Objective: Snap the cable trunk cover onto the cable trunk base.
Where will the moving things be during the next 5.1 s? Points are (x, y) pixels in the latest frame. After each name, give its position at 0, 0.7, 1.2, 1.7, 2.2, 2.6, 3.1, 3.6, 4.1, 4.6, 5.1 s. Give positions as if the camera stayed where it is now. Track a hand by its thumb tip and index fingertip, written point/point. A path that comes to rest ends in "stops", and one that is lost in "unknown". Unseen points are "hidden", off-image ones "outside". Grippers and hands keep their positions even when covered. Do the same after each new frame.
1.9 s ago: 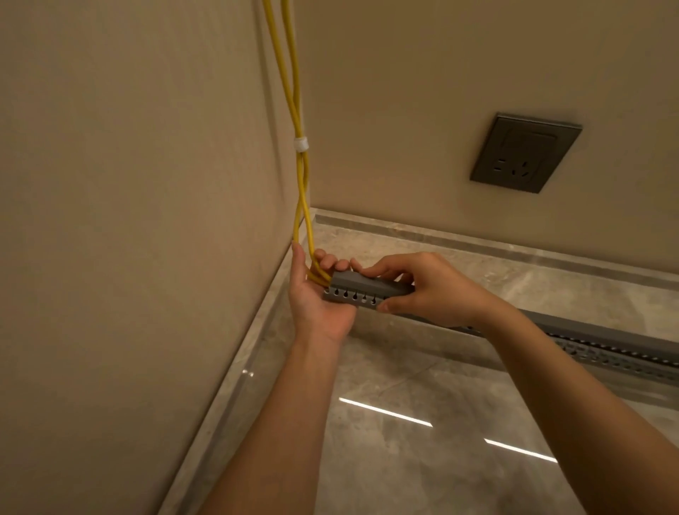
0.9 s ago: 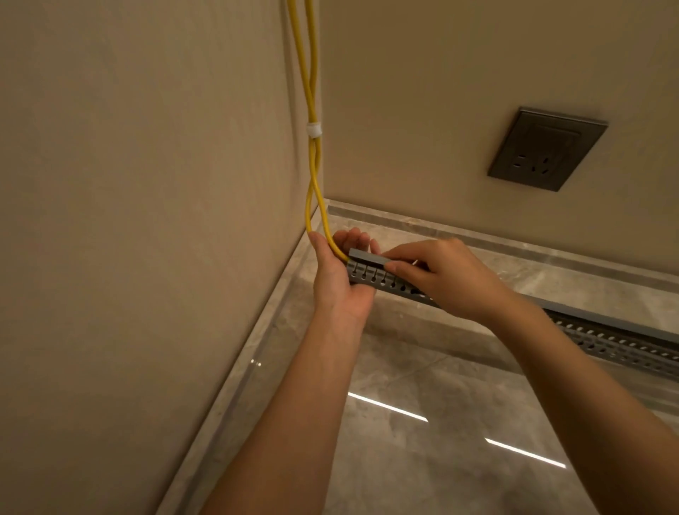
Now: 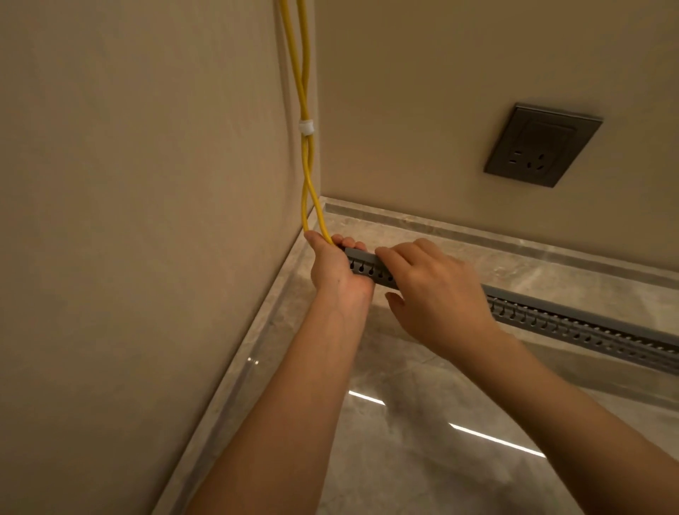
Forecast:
grey cable trunk cover: (541, 304) (540, 300) (574, 317) (594, 329) (579, 328) (576, 329) (582, 325) (591, 333) (589, 336) (585, 327) (591, 318)
grey slotted cable trunk base: (541, 322) (540, 317) (572, 337) (652, 364) (583, 348) (573, 345) (585, 343) (588, 350) (585, 351) (581, 343) (587, 337)
left hand: (314, 224)/(343, 241) (369, 282)/(373, 235) (375, 268)/(371, 258) (375, 278)/(369, 269) (377, 279)/(368, 272) (380, 285)/(370, 270) (379, 273)/(384, 264) (380, 281)/(379, 276) (378, 287)/(379, 286) (393, 283)/(386, 267) (364, 264)/(356, 253)
right hand: (392, 285)/(379, 259) (395, 266)/(389, 253) (402, 271)/(395, 261) (407, 281)/(402, 280) (405, 281)/(399, 278) (408, 279)/(403, 276) (413, 278)/(410, 275) (420, 283)/(410, 280) (416, 286)/(408, 292) (417, 283)/(406, 277) (454, 285)/(442, 269)

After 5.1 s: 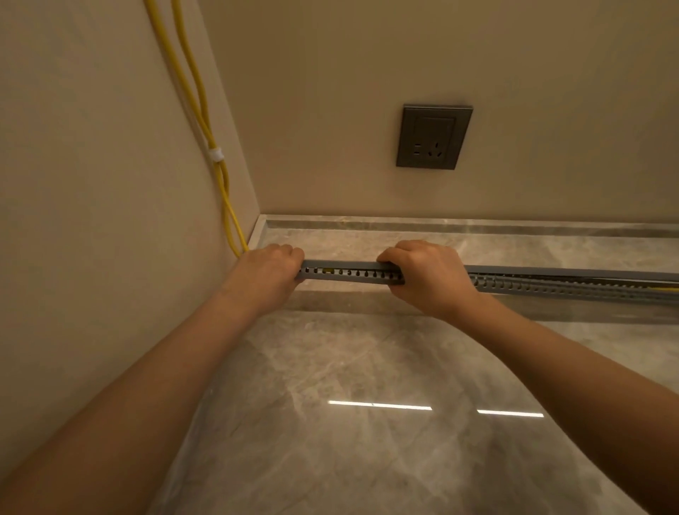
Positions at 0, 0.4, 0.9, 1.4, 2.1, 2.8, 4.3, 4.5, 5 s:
grey cable trunk cover: (499, 270) (484, 279) (485, 280) (510, 283) (511, 286) (505, 288) (535, 289) (532, 287) (451, 291)
grey slotted cable trunk base: (499, 286) (484, 294) (485, 294) (515, 298) (516, 301) (510, 303) (544, 302) (541, 301) (451, 303)
left hand: (306, 266)/(298, 258) (338, 289)/(333, 271) (362, 287)/(349, 272) (355, 290)/(345, 278) (376, 297)/(377, 280) (383, 288)/(380, 282) (420, 296)/(424, 284) (422, 293)/(420, 283) (423, 298)/(417, 287)
right hand: (387, 268)/(375, 255) (370, 284)/(363, 273) (369, 286)/(363, 275) (420, 296)/(416, 283) (418, 292)/(415, 285) (407, 297)/(406, 288) (435, 305)/(438, 293) (429, 304)/(436, 292) (475, 312)/(465, 289)

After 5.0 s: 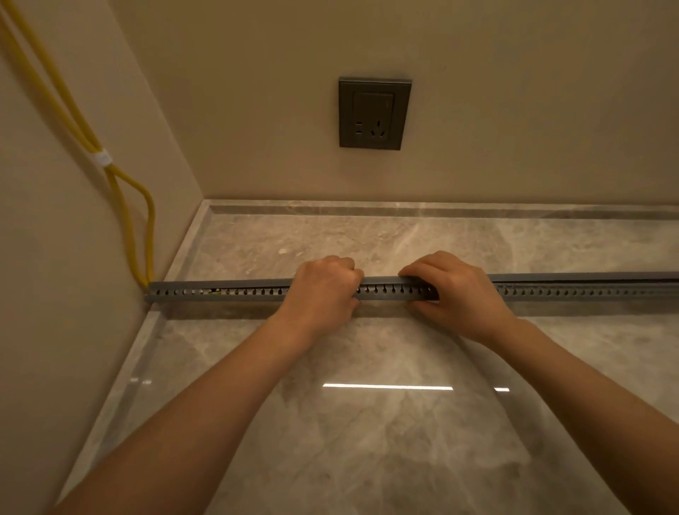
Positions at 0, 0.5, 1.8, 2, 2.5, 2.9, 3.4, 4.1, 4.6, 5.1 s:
grey cable trunk cover: (390, 279) (387, 284) (422, 279) (432, 280) (434, 283) (437, 283) (378, 284) (461, 282) (474, 282) (476, 284)
grey slotted cable trunk base: (390, 292) (387, 296) (424, 292) (433, 293) (435, 296) (438, 296) (375, 296) (461, 295) (474, 295) (476, 295)
left hand: (361, 287)/(357, 276) (360, 289)/(361, 275) (412, 292)/(392, 279) (412, 293)/(392, 280) (412, 295)/(392, 285) (410, 292)/(395, 282) (461, 291)/(446, 278) (458, 294)/(442, 284) (457, 295)/(440, 286) (455, 296)/(440, 290)
right hand: (414, 300)/(405, 276) (408, 299)/(406, 282) (448, 301)/(438, 272) (464, 303)/(460, 274) (460, 299)/(458, 275) (461, 300)/(458, 275) (461, 302)/(462, 285) (484, 307)/(482, 275) (514, 305)/(525, 283) (511, 297)/(520, 283)

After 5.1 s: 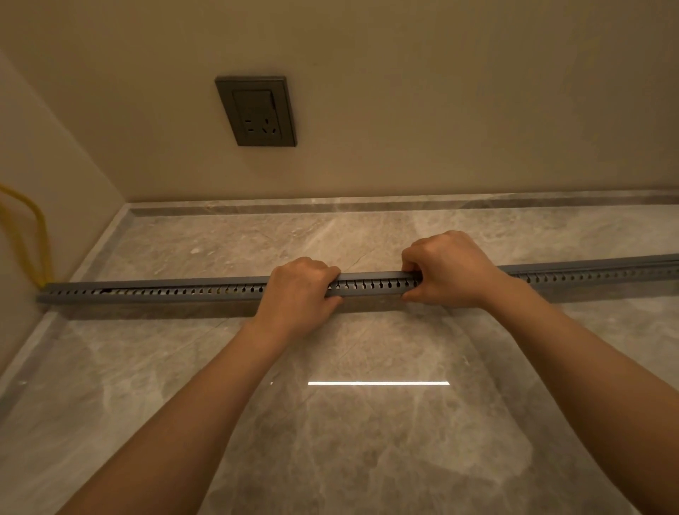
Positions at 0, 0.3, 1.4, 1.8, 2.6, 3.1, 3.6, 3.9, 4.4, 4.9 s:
grey cable trunk cover: (366, 276) (385, 273) (419, 273) (421, 273) (380, 279) (464, 275) (462, 275) (463, 276) (434, 276) (435, 279)
grey slotted cable trunk base: (366, 288) (385, 286) (418, 286) (421, 286) (378, 291) (465, 288) (463, 288) (464, 289) (432, 290) (434, 292)
left hand: (344, 289)/(332, 283) (372, 292)/(374, 264) (390, 278)/(391, 273) (392, 281)/(393, 272) (445, 279)/(435, 271) (448, 285)/(435, 274) (449, 284)/(435, 275) (450, 284)/(436, 277) (498, 285)/(493, 283) (510, 275)/(495, 272)
right hand: (401, 289)/(411, 274) (400, 287)/(410, 271) (463, 290)/(454, 263) (460, 286)/(451, 264) (461, 288)/(456, 271) (519, 297)/(509, 265) (518, 285)/(513, 266) (516, 287)/(513, 269) stops

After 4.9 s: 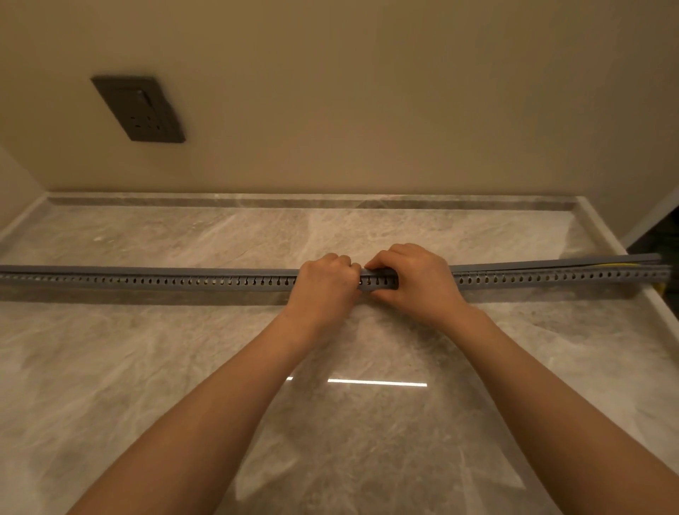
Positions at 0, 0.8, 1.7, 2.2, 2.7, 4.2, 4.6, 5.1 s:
grey cable trunk cover: (289, 272) (369, 271) (367, 271) (331, 265) (330, 267) (382, 266) (400, 269) (406, 264)
grey slotted cable trunk base: (286, 284) (368, 285) (368, 283) (332, 277) (332, 281) (383, 280) (400, 283) (406, 278)
left hand: (360, 271)/(353, 268) (359, 279)/(351, 272) (356, 284)/(350, 275) (381, 301)/(363, 292) (398, 274)/(401, 269) (446, 243)/(471, 259) (450, 263)/(462, 275) (453, 259)/(449, 272)
right hand: (369, 284)/(370, 268) (418, 289)/(414, 261) (404, 290)/(399, 270) (408, 279)/(410, 268) (407, 285)/(412, 278) (462, 276)/(460, 270) (488, 287)/(474, 266) (542, 277)/(540, 272)

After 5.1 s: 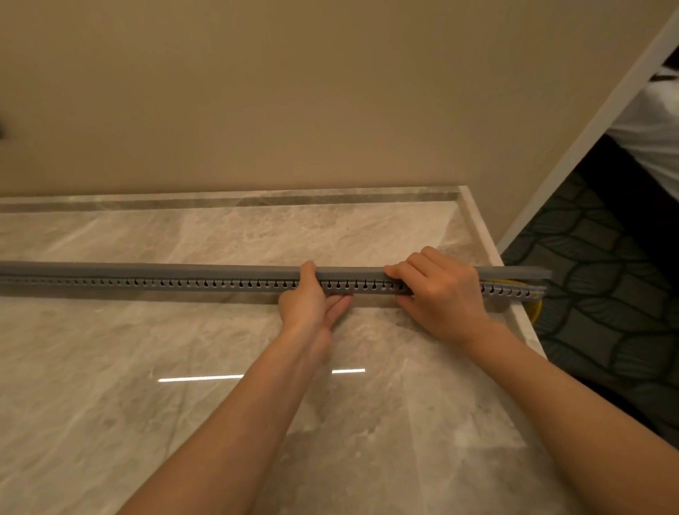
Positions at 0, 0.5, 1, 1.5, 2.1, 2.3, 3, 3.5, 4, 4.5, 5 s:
grey cable trunk cover: (265, 271) (271, 260) (272, 260) (276, 262) (284, 261) (289, 262) (297, 265) (298, 260) (309, 267) (314, 258) (324, 260)
grey slotted cable trunk base: (265, 286) (271, 274) (271, 275) (275, 277) (283, 276) (288, 275) (295, 278) (297, 275) (310, 280) (315, 272) (324, 272)
left hand: (318, 262)/(322, 273) (318, 249)/(320, 261) (380, 249)/(389, 274) (371, 257)/(379, 280) (371, 256)/(376, 277) (371, 256)/(375, 277) (369, 257)/(378, 284) (364, 248)/(383, 284) (432, 252)/(460, 287) (433, 252)/(445, 276) (433, 253)/(441, 276)
right hand: (403, 276)/(397, 272) (395, 258)/(394, 260) (386, 253)/(395, 261) (389, 262)/(389, 261) (460, 263)/(449, 254) (455, 257)/(446, 257) (453, 264)/(455, 269) (455, 263)/(451, 264) (456, 273)/(456, 269) (477, 283)/(455, 257) (506, 284)/(509, 258)

